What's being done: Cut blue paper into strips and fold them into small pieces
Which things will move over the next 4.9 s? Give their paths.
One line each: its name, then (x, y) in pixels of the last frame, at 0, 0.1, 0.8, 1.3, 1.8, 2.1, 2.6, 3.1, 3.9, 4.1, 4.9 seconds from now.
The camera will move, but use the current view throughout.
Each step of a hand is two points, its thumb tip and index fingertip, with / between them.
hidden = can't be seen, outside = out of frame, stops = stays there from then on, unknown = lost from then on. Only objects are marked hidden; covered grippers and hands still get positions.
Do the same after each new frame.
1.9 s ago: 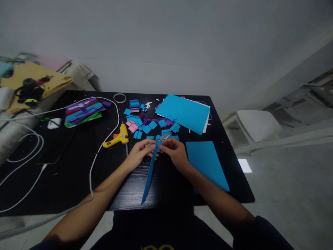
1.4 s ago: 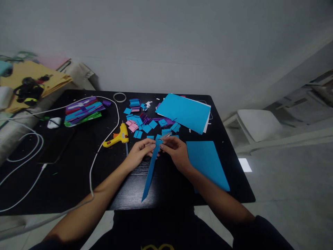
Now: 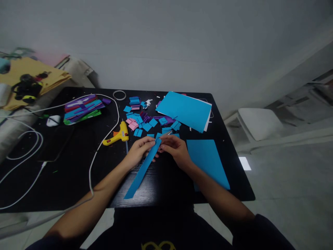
long blue paper strip: (143, 169) (142, 170) (147, 168) (146, 166) (147, 164) (148, 163) (149, 163) (153, 162) (156, 161) (156, 161) (154, 165)
left hand: (157, 142)/(157, 143) (157, 141)/(158, 143) (161, 147)/(161, 150) (162, 151)/(159, 148) (159, 148)/(160, 141) (159, 149)/(161, 140) (159, 148)/(159, 141) (157, 150)/(159, 141) (157, 152)/(158, 143) stops

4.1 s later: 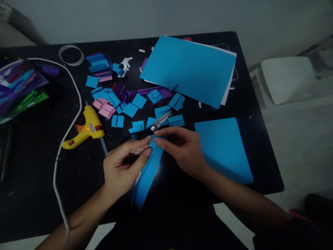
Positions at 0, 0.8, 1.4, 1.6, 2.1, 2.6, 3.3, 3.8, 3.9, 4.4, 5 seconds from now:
long blue paper strip: (148, 172) (146, 176) (144, 173) (145, 173) (167, 185) (169, 173) (171, 169) (161, 157) (160, 155) (154, 152) (145, 143)
left hand: (149, 151)/(150, 138) (150, 148)/(150, 139) (150, 144)/(150, 133) (150, 144)/(151, 134) (150, 144)/(152, 138) (147, 140)/(144, 148) (146, 142)/(136, 134) (141, 140)/(130, 125) (146, 142)/(137, 128) (146, 141)/(139, 144) (152, 147)/(146, 154)
right hand: (155, 140)/(154, 134) (154, 140)/(158, 127) (151, 142)/(156, 128) (152, 141)/(157, 126) (153, 146)/(152, 128) (148, 149)/(149, 142) (144, 154)/(147, 153) (145, 154)/(150, 153) (145, 153)/(149, 153) (145, 156)/(148, 156) (146, 157)/(148, 157)

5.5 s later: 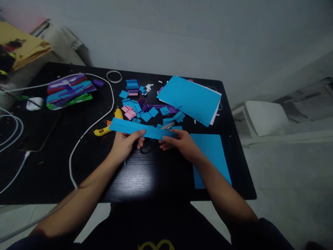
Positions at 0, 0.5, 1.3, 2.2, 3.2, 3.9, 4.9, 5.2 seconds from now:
long blue paper strip: (143, 131) (155, 158) (144, 162) (140, 164) (137, 162) stops
left hand: (145, 130)/(142, 138) (150, 133)/(154, 133) (160, 143)/(159, 146) (160, 143)/(155, 148) stops
right hand: (161, 137)/(162, 137) (168, 131)/(167, 124) (160, 140)/(160, 137) (159, 142)/(159, 141) (158, 146)/(158, 143) (158, 145)/(159, 145) (158, 144)/(159, 144) (159, 144)/(160, 146)

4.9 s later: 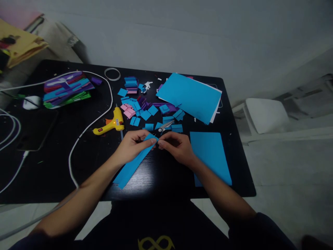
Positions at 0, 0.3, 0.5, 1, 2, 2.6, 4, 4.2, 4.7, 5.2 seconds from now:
long blue paper strip: (136, 162) (136, 163) (137, 166) (137, 168) (138, 166) (158, 149) (159, 156) stops
left hand: (158, 140)/(154, 146) (158, 142)/(155, 147) (158, 140)/(154, 150) (159, 139)/(155, 146) (163, 144)/(157, 148) (159, 156)/(153, 157) (156, 163)/(157, 161) stops
right hand: (158, 143)/(158, 143) (158, 142)/(160, 145) (159, 143)/(160, 145) (160, 142)/(161, 144) (157, 140)/(161, 144) (179, 136)/(181, 139) (163, 161)/(163, 163) stops

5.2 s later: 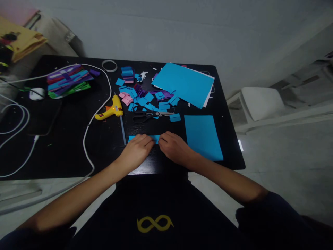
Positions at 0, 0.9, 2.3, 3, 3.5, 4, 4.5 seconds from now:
left hand: (152, 144)/(154, 145) (150, 144)/(153, 145) (151, 145)/(155, 144) (151, 145)/(156, 143) (152, 146)/(157, 144) (150, 154)/(158, 146) (151, 155)/(158, 145)
right hand: (162, 143)/(162, 147) (162, 141)/(161, 145) (166, 146)/(160, 144) (165, 147)/(159, 145) (164, 154)/(158, 145) stops

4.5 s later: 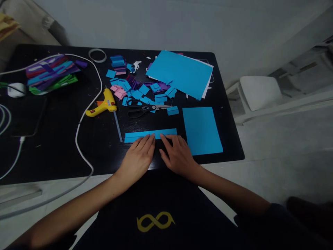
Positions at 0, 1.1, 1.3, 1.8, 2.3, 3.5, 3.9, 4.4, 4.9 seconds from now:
left hand: (149, 150)/(155, 140) (148, 151)/(155, 141) (149, 149)/(156, 140) (139, 143)/(143, 139) (142, 141)/(144, 139) (141, 143)/(145, 141) (139, 142)/(146, 138) stops
right hand: (161, 149)/(161, 135) (158, 151)/(157, 135) (157, 152)/(154, 137) (155, 141)/(153, 140) (152, 139)/(151, 143) (152, 140)/(150, 145) (152, 139)/(144, 136) (152, 139)/(146, 134) (159, 142)/(156, 135)

